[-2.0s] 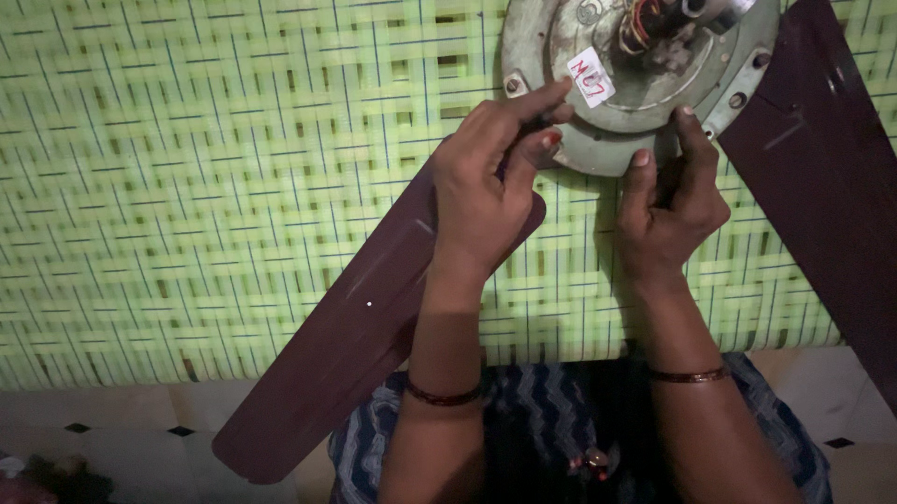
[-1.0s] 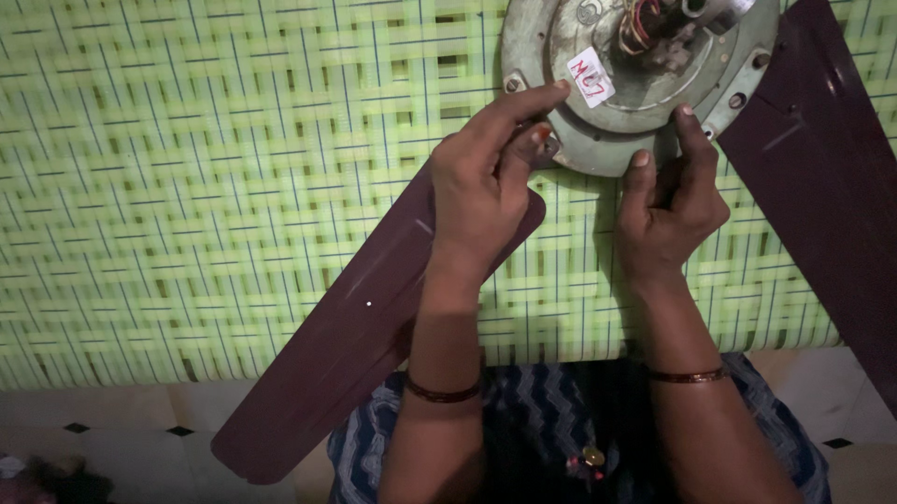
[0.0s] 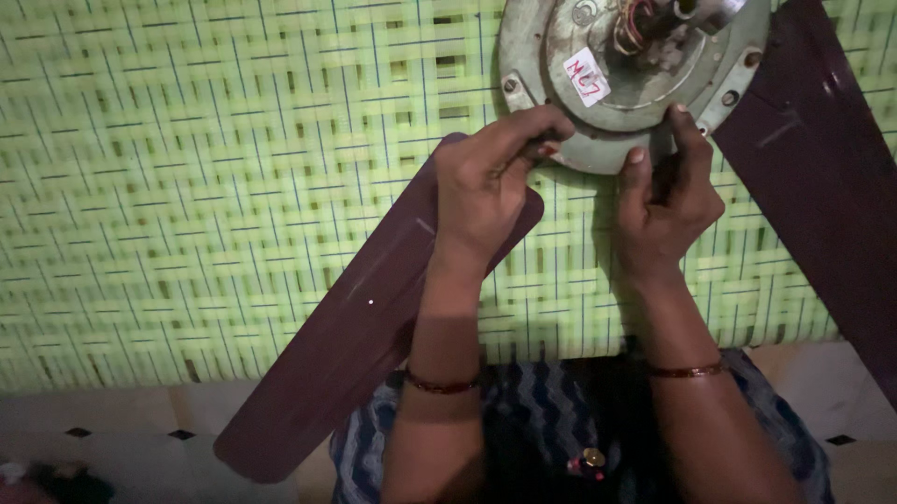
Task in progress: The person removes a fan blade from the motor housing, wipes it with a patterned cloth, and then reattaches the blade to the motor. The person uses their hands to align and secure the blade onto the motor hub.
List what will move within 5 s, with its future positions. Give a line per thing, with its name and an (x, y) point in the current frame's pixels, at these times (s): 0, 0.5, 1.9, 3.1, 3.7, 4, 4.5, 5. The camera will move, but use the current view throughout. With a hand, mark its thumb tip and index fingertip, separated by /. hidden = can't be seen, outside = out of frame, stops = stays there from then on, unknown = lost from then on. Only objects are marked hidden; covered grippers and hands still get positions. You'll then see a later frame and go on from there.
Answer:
left hand: (544, 136)/(560, 112) (544, 142)/(556, 117) (561, 130)/(560, 109) (548, 128)/(557, 113) (520, 116)/(526, 78) (518, 114)/(526, 70) (524, 116)/(533, 74) (545, 132)/(557, 99)

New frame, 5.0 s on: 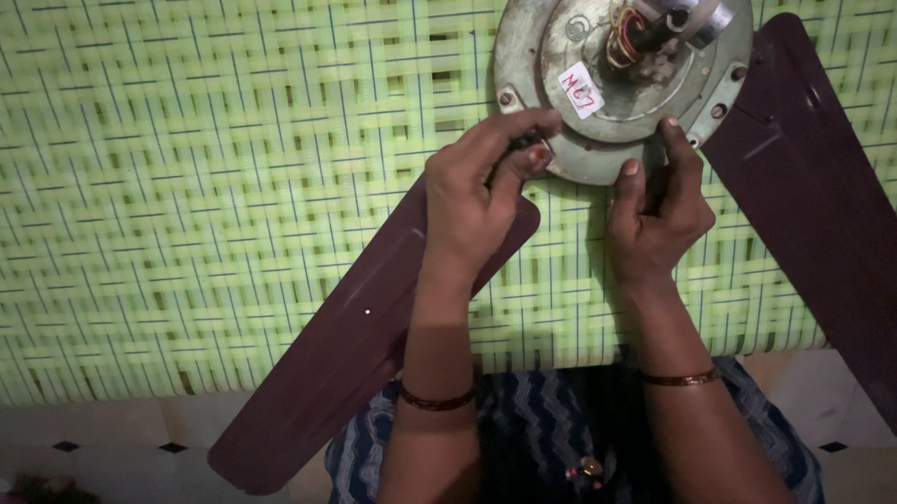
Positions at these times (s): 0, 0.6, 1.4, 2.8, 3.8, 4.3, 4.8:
left hand: (538, 144)/(549, 113) (546, 160)/(547, 144) (563, 147)/(544, 130) (532, 142)/(543, 110) (562, 150)/(543, 130) (534, 147)/(560, 111) (516, 135)/(531, 96)

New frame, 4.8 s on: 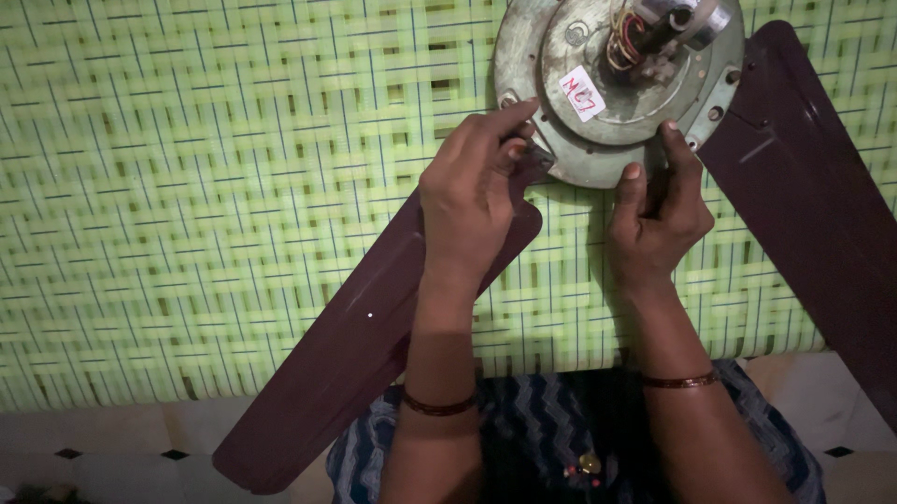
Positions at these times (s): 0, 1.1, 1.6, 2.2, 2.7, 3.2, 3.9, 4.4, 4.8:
left hand: (514, 140)/(528, 101) (526, 136)/(530, 97) (528, 136)/(524, 97) (538, 144)/(537, 102) (540, 140)/(542, 97) (530, 138)/(534, 97) (571, 159)/(546, 153) (531, 152)/(550, 101) (542, 158)/(547, 136)

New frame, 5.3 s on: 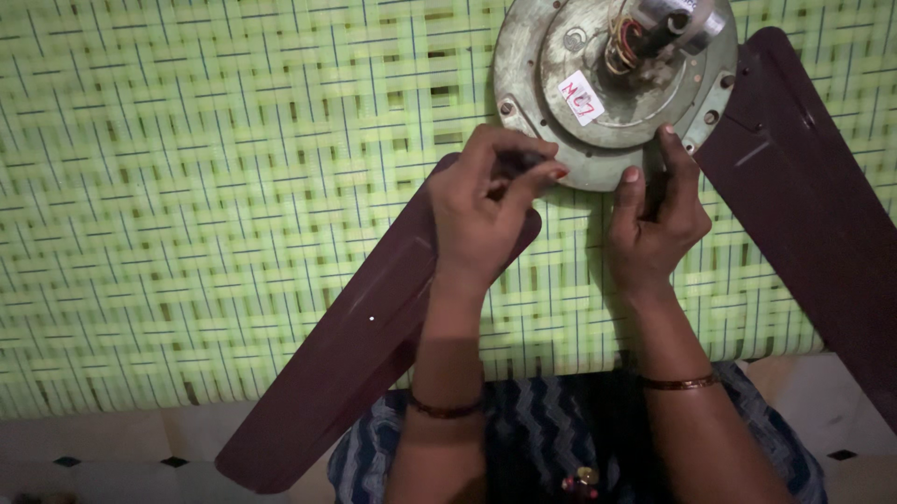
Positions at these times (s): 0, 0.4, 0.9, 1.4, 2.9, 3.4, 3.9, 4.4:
left hand: (555, 161)/(543, 145) (514, 154)/(534, 106) (508, 149)/(518, 107) (517, 146)/(523, 107) (552, 166)/(553, 143) (553, 157)/(534, 143) (527, 154)/(546, 122) (556, 161)/(534, 150)

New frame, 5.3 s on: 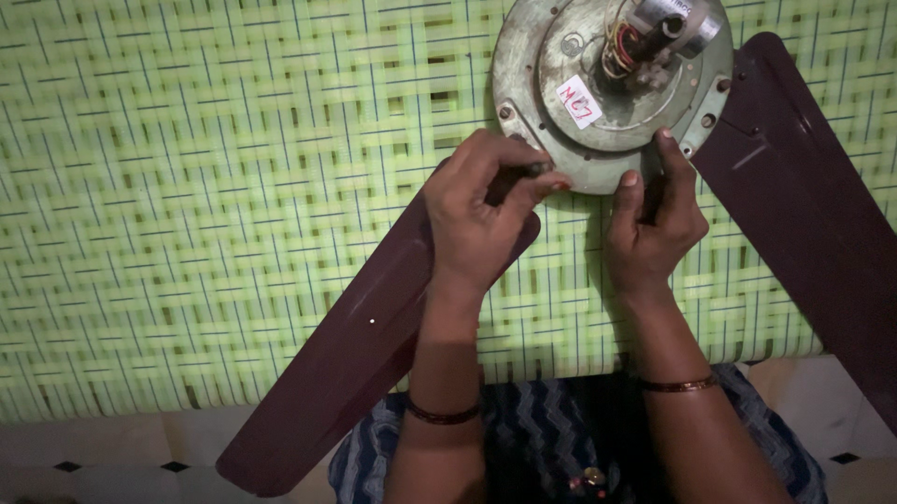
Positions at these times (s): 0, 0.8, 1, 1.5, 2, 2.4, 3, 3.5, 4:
left hand: (562, 174)/(541, 157) (535, 162)/(533, 119) (533, 155)/(528, 115) (542, 161)/(532, 142) (542, 158)/(533, 127) (546, 163)/(546, 133) (527, 159)/(536, 123) (545, 155)/(529, 121) (541, 164)/(539, 136)

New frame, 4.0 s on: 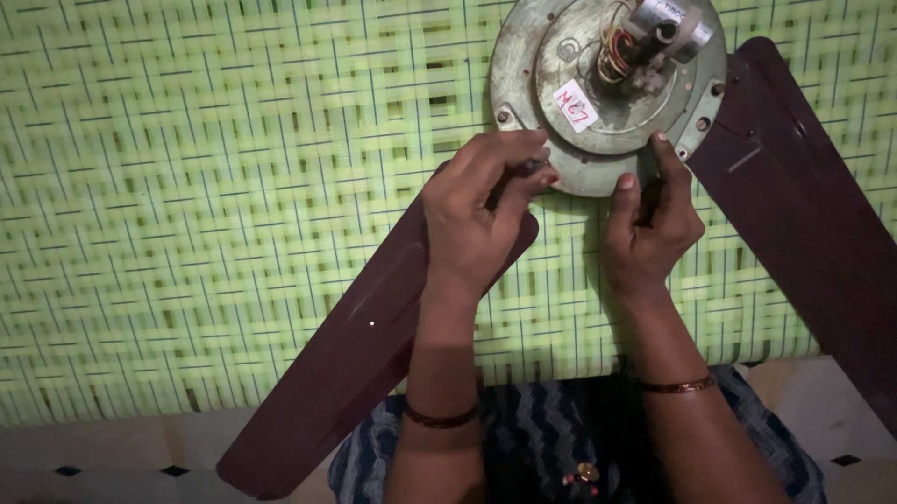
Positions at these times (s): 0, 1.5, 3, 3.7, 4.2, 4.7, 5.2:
left hand: (540, 169)/(538, 142) (537, 182)/(535, 150) (538, 182)/(530, 168) (544, 179)/(527, 174) (540, 180)/(529, 168) (541, 177)/(541, 148) (543, 180)/(538, 156)

